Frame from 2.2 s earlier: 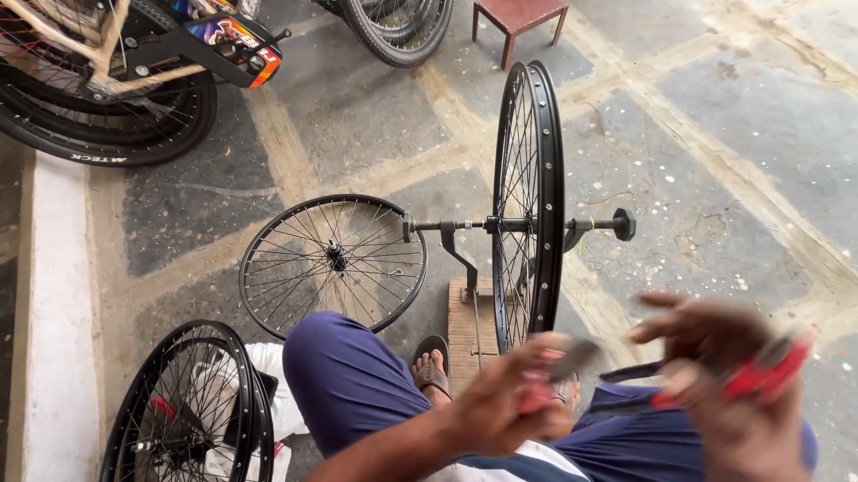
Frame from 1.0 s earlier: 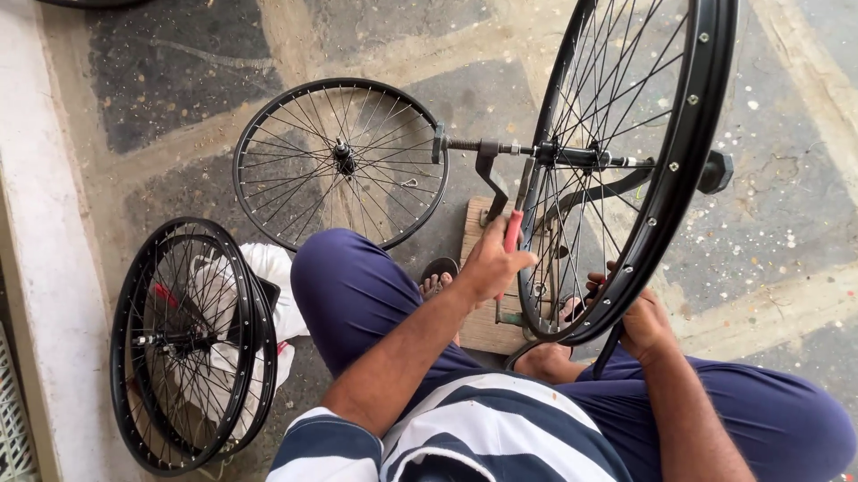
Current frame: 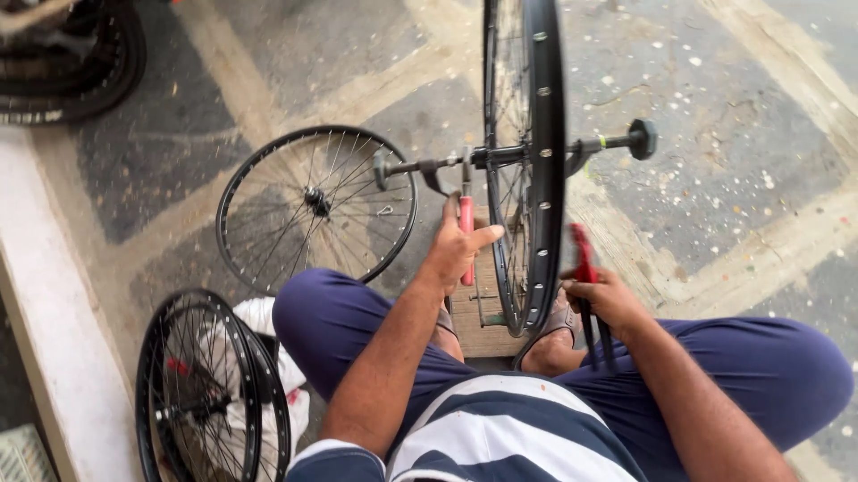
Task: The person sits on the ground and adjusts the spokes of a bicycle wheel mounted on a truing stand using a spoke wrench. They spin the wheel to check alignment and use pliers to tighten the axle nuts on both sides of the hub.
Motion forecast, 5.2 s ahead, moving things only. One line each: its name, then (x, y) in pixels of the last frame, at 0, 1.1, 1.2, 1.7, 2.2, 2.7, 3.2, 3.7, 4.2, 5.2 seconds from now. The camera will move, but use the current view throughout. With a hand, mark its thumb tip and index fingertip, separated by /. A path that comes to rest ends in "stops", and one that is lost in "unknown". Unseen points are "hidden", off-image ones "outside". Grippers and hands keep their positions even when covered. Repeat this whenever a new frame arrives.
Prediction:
red adjustable pliers with dark grips: (587, 288) (559, 244) (559, 259) (562, 256) (565, 253) (544, 200) (616, 236) (647, 263) (642, 263) (645, 272)
right hand: (566, 277)/(560, 272) (538, 240)/(530, 230) (537, 229)/(529, 220) (524, 213)/(526, 191) (534, 202)/(533, 211) (538, 220)/(533, 209) (588, 236)/(584, 228) (645, 233)/(630, 237) (645, 233)/(624, 240) (643, 268)/(624, 267)

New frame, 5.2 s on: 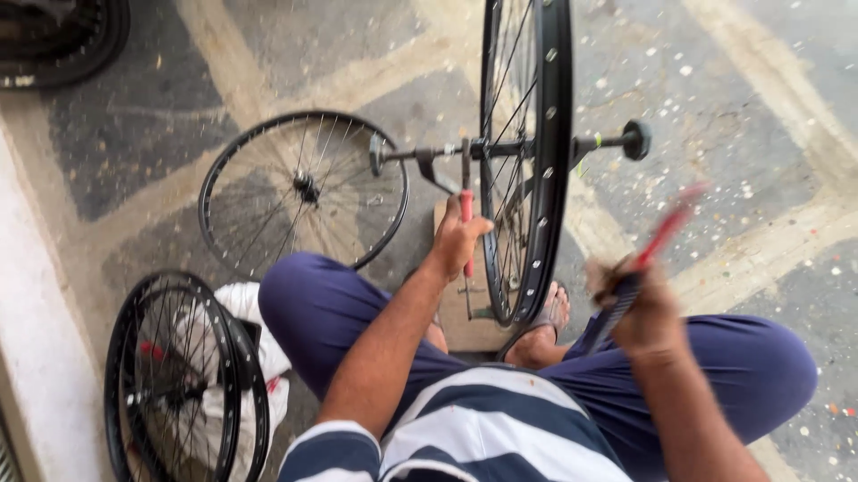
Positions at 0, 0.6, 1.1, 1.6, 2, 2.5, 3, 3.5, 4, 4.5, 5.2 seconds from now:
red adjustable pliers with dark grips: (641, 265) (580, 233) hidden hidden hidden hidden (552, 206) (553, 208) (556, 246) (558, 280) (568, 253)
left hand: (486, 221)/(476, 196) (493, 221)/(483, 197) (491, 225)/(480, 213) (490, 227)/(480, 211) (489, 228)/(477, 208) (491, 226)/(476, 203) (496, 228)/(478, 199) (493, 230)/(474, 196) (488, 230)/(472, 203) (487, 234)/(473, 202) (490, 226)/(478, 189)
right hand: (640, 261)/(621, 260) (560, 259)/(556, 255) (524, 237)/(532, 210) (520, 240)/(529, 212) (511, 231)/(528, 213) (517, 240)/(522, 219) (546, 230)/(539, 244) (547, 232)/(538, 243) (526, 244)/(528, 253) (537, 236)/(543, 210) (549, 248)/(537, 242)

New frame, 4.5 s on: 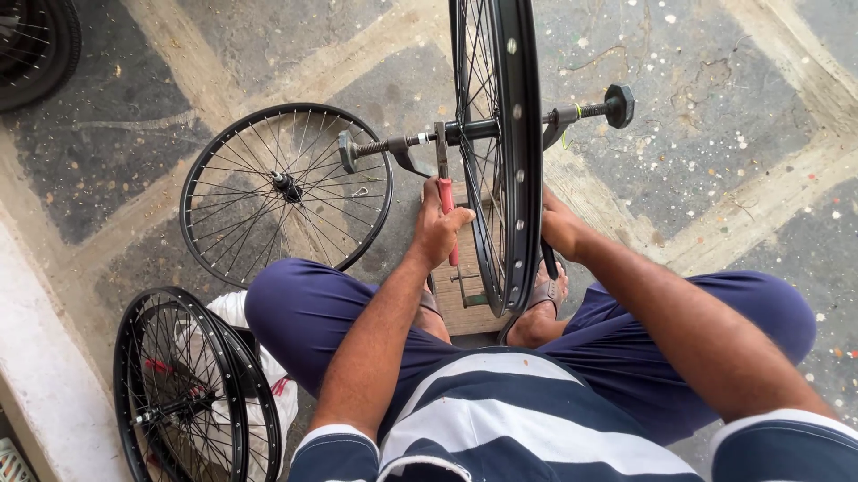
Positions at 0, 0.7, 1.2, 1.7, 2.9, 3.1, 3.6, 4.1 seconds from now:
small red-handled steel pliers: (445, 190) (446, 187) (444, 182) (447, 183) (449, 188) (448, 187) (440, 195) (630, 345)
red adjustable pliers with dark grips: (548, 248) (555, 219) (548, 207) (539, 200) (540, 246) (540, 250) (553, 214) (700, 272)
left hand: (468, 211)/(449, 179) (469, 203)/(453, 165) (467, 200)/(450, 162) (469, 201)/(451, 160) (471, 205)/(454, 162) (470, 205)/(455, 165) (457, 214)/(455, 189) (595, 354)/(589, 288)
right hand: (521, 206)/(524, 177) (535, 217)/(522, 212) (526, 204)/(515, 184) (520, 206)/(512, 194) (515, 212)/(506, 192) (512, 220)/(511, 190) (535, 224)/(526, 203) (606, 363)/(631, 265)

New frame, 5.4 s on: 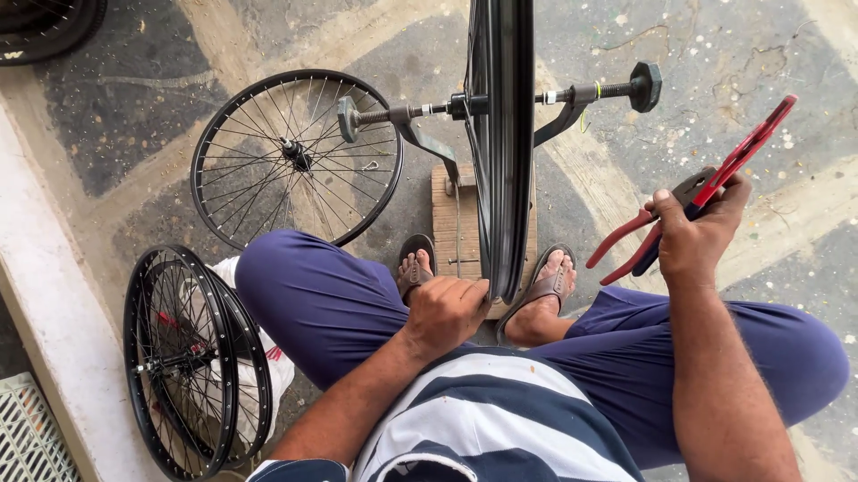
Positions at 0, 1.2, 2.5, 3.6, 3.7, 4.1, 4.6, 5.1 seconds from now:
small red-handled steel pliers: (650, 221) (638, 283) (441, 175) (440, 164) stops
red adjustable pliers with dark grips: (717, 181) (735, 222) (594, 208) hidden hidden hidden hidden (544, 235)
left hand: (489, 300)/(486, 285) (546, 394)/(521, 337) (453, 195)/(441, 182) (460, 183)/(455, 172) (461, 185)/(456, 173) (463, 186)/(458, 173) (459, 187)/(456, 159) (462, 186)/(454, 159)
right hand: (662, 192)/(706, 180) (658, 260)/(691, 219) (574, 223)/(568, 205) (517, 184)/(516, 155) (518, 184)/(519, 165) (517, 179)/(515, 166) (522, 171)/(520, 170) (520, 183)/(511, 185)

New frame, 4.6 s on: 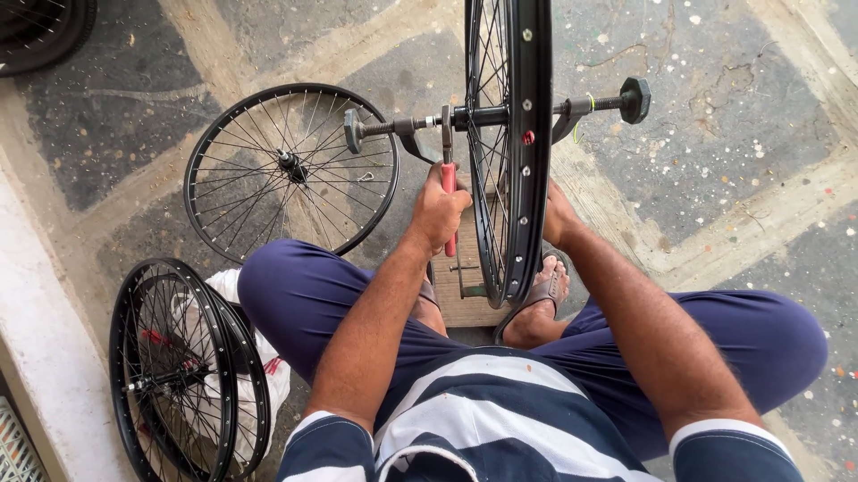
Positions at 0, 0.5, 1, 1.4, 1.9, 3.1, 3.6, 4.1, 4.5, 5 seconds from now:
black spoked bicycle wheel: (507, 118) (507, 118) (507, 118) (507, 118) (490, 115) (492, 103) stops
small red-handled steel pliers: (448, 177) (448, 175) (418, 239) (594, 337) (668, 249) (597, 276) (475, 317) (444, 195) (444, 180) (440, 163)
red adjustable pliers with dark grips: hidden (548, 242) (560, 227) (666, 259) (766, 194) (684, 213) (699, 261) (580, 234) (550, 195) (539, 195)
left hand: (465, 198)/(459, 170) (467, 196)/(458, 169) (438, 265)/(429, 226) (562, 348)/(557, 287) (555, 200)/(498, 113) (552, 365)/(526, 304) (478, 322)/(466, 255) (459, 213)/(448, 190) (459, 197)/(449, 182) (457, 178)/(441, 161)
right hand: (523, 179)/(519, 178) (523, 192)/(513, 194) (535, 201)/(525, 186) (619, 315)/(622, 240) (699, 227)/(731, 186) (634, 256)/(646, 205) (658, 282)/(669, 211) (559, 241)/(548, 230) (536, 219)/(527, 207) (526, 194)/(519, 190)

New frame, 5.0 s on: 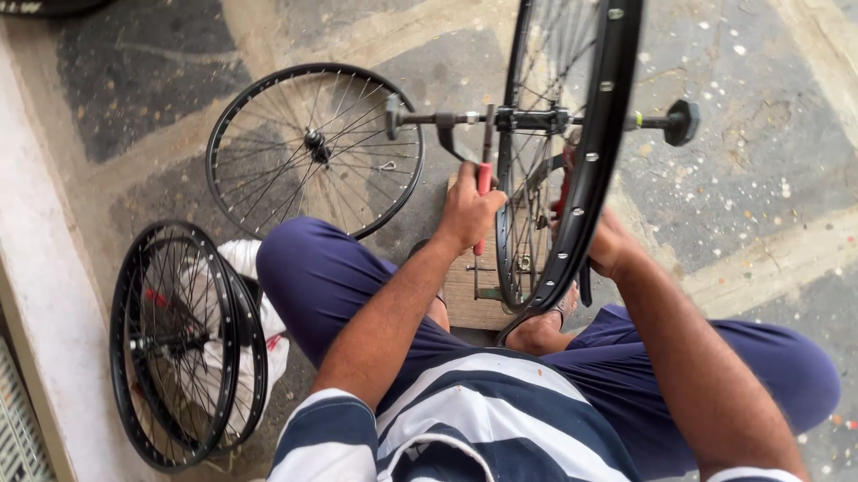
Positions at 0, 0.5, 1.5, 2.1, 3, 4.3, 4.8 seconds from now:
black spoked bicycle wheel: (559, 122) (559, 122) (559, 122) (559, 122) (545, 121) (587, 196) (583, 196)
small red-handled steel pliers: (484, 175) (479, 180) (475, 197) (448, 284) (722, 215) (603, 256) (603, 256)
red adjustable pliers with dark grips: (574, 221) (572, 248) (578, 233) (605, 228) (804, 187) (600, 246) (600, 246)
left hand: (499, 193)/(484, 173) (498, 201)/(493, 165) (492, 216)/(492, 193) (477, 311)/(461, 257) (536, 317)/(537, 264) (507, 302)/(510, 282) (505, 225)/(499, 200)
right hand: (561, 218)/(554, 212) (547, 191)/(537, 194) (551, 203)/(545, 194) (581, 238)/(585, 215) (744, 193)/(787, 176) (548, 285)/(542, 259) (554, 280)/(555, 269)

